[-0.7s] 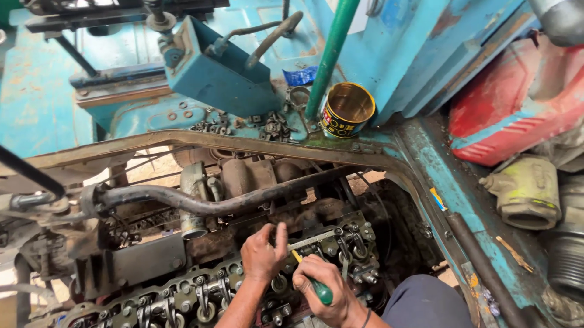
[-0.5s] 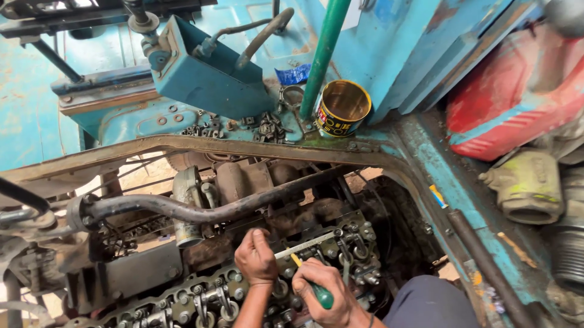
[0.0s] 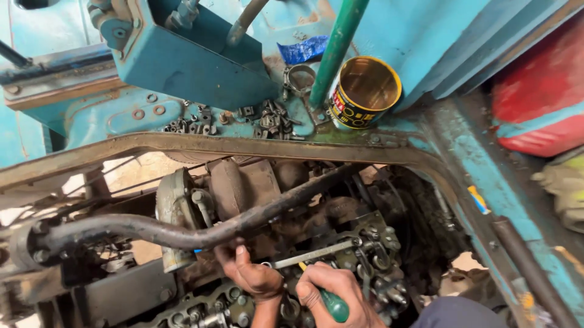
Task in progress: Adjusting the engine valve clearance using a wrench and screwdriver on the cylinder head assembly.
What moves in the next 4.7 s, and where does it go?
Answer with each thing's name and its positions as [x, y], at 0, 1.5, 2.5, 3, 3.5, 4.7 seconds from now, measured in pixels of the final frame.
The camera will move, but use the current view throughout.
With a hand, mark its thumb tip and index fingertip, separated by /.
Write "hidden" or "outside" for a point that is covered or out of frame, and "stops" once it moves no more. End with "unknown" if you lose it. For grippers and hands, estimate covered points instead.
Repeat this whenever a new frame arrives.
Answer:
green-handled screwdriver with yellow shaft: [323, 293] outside outside outside outside outside
steel ring wrench: [308, 256] outside [368, 303] [367, 322] [374, 325] [378, 304]
left hand: [241, 244]/[250, 236] outside outside outside outside outside
right hand: [296, 285]/[308, 294] outside [363, 289]/[355, 290] [366, 309]/[358, 305] [366, 311]/[361, 308] [365, 286]/[363, 292]

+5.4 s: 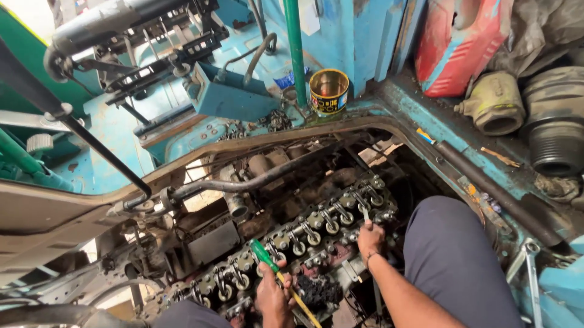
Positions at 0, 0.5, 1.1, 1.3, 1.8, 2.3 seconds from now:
green-handled screwdriver with yellow shaft: [278, 274] [276, 273] [274, 278] [271, 277] [271, 276] [265, 282]
left hand: [260, 264]/[285, 263] [260, 264]/[282, 263] [254, 271]/[279, 269] [254, 267]/[279, 266] [255, 267]/[278, 269] [252, 275]/[274, 273]

